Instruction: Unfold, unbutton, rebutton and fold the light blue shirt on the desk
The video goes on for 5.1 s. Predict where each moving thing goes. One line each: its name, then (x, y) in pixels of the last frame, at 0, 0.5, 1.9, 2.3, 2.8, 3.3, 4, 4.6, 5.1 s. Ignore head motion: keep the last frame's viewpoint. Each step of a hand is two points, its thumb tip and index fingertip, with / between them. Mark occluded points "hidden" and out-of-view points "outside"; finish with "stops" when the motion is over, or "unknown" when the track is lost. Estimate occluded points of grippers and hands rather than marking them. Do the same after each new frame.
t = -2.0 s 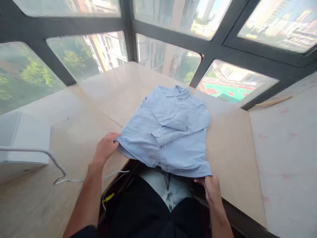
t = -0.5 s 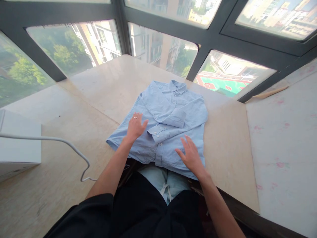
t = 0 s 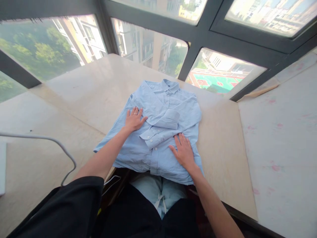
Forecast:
light blue shirt: (158, 130) (161, 123) (161, 126) (160, 126) (161, 124) (161, 124) (162, 126) (161, 129) (160, 129)
left hand: (147, 117)/(142, 109) (148, 108)/(144, 102) (122, 150)/(114, 143) (115, 140)/(102, 134) (114, 137)/(105, 131) (109, 138)/(105, 132) (111, 147)/(118, 136) (109, 148)/(117, 145) (174, 119)/(167, 110)
right hand: (170, 146)/(175, 136) (178, 137)/(185, 131) (192, 171)/(193, 163) (200, 166)/(201, 160) (201, 165)/(199, 157) (207, 168)/(205, 160) (204, 164)/(199, 158) (206, 161)/(203, 160) (205, 166)/(199, 165)

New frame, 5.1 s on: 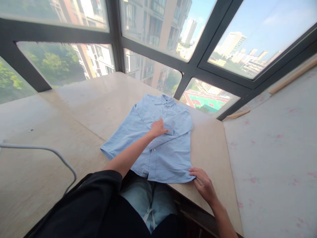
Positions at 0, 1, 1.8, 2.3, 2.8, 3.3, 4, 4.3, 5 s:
light blue shirt: (156, 139) (158, 139) (157, 137) (157, 135) (156, 132) (157, 132) (157, 135) (157, 134) (159, 130)
left hand: (169, 131)/(163, 123) (168, 157)/(165, 143) (128, 157)/(134, 145) (97, 158)/(110, 143) (100, 150)/(110, 148) (106, 150)/(112, 148) (103, 147)/(107, 148) (107, 142)/(109, 143) (130, 128)/(129, 130)
right hand: (195, 177)/(190, 176) (194, 178)/(188, 175) (196, 176)/(190, 172) (185, 158)/(183, 159) (188, 147)/(188, 148) (193, 147)/(192, 146) (196, 160)/(192, 158) (196, 158)/(192, 156) (187, 140)/(185, 142)

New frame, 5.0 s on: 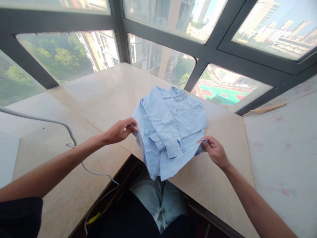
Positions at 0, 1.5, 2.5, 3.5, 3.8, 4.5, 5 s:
light blue shirt: (168, 129) (172, 129) (163, 142) (165, 141) (165, 141) (164, 142) (166, 143)
left hand: (137, 127)/(136, 129) (148, 141)/(149, 143) (130, 170)/(149, 163) (144, 163)/(149, 166) (144, 163)/(149, 165) (144, 164)/(151, 165) (147, 158)/(146, 161)
right hand: (202, 142)/(199, 142) (195, 143)/(188, 143) (193, 167)/(184, 167) (188, 176)/(173, 172) (187, 176)/(173, 175) (182, 174)/(176, 173) (187, 172)/(179, 171)

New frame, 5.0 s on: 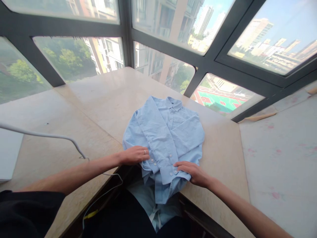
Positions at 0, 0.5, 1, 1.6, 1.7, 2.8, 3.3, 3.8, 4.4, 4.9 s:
light blue shirt: (164, 144) (164, 145) (165, 144) (168, 143) (167, 144) (162, 130) (161, 128) (160, 133) stops
left hand: (146, 157)/(145, 160) (134, 160)/(143, 165) (142, 159)/(146, 161) (145, 145)/(148, 148) (143, 147)/(146, 150) (155, 106)/(155, 107) (149, 99)/(147, 100) (158, 104)/(156, 99) (159, 102)/(159, 101) (171, 108)/(168, 108)
right hand: (184, 173)/(176, 172) (185, 168)/(180, 166) (188, 166)/(183, 165) (197, 147)/(191, 150) (196, 149)/(190, 152) (187, 122)/(182, 118) (193, 123)/(194, 122) (190, 115)/(195, 112) (191, 117)/(194, 116) (179, 109)/(180, 109)

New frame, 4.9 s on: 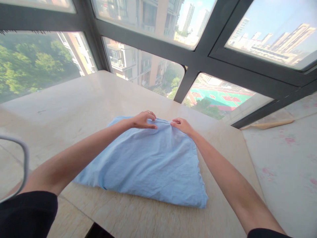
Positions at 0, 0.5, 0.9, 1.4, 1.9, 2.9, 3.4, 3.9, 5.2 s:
light blue shirt: (149, 163) (148, 162) (148, 161) (145, 160) (144, 161) (146, 154) (147, 153) (147, 155) (147, 157)
left hand: (158, 129)/(155, 125) (158, 119)/(159, 121) (153, 120)/(151, 117) (139, 124)/(141, 118) (128, 123)/(126, 120) (112, 114)/(110, 119) unknown
right hand: (170, 123)/(171, 122) (171, 120)/(171, 117) (169, 124)/(170, 120) (174, 128)/(172, 125) (175, 135)/(177, 135) (195, 134)/(198, 133) (196, 158)/(198, 156) (197, 170)/(201, 169) (204, 193)/(202, 194)

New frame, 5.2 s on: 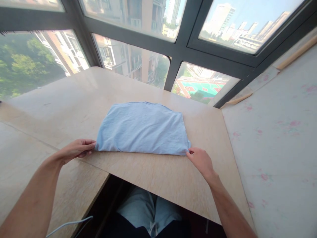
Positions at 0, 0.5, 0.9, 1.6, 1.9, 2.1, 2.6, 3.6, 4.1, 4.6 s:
light blue shirt: (143, 130) (142, 130) (142, 129) (145, 128) (146, 128) (146, 129) (147, 130) (149, 131) stops
left hand: (99, 146)/(96, 149) (98, 145)/(95, 149) (100, 142)/(92, 145) (102, 143)/(96, 145) (100, 142)/(94, 146) (92, 147)/(92, 148) (96, 151)/(96, 152) (96, 146)/(92, 149) (108, 132)/(105, 135) (119, 114)/(112, 115)
right hand: (188, 152)/(187, 154) (188, 147)/(187, 148) (188, 149)/(186, 150) (193, 145)/(192, 148) (191, 146)/(193, 149) (192, 146)/(193, 149) (191, 146)/(194, 148) (194, 145)/(196, 146) (194, 137)/(194, 138) (179, 116)/(180, 118)

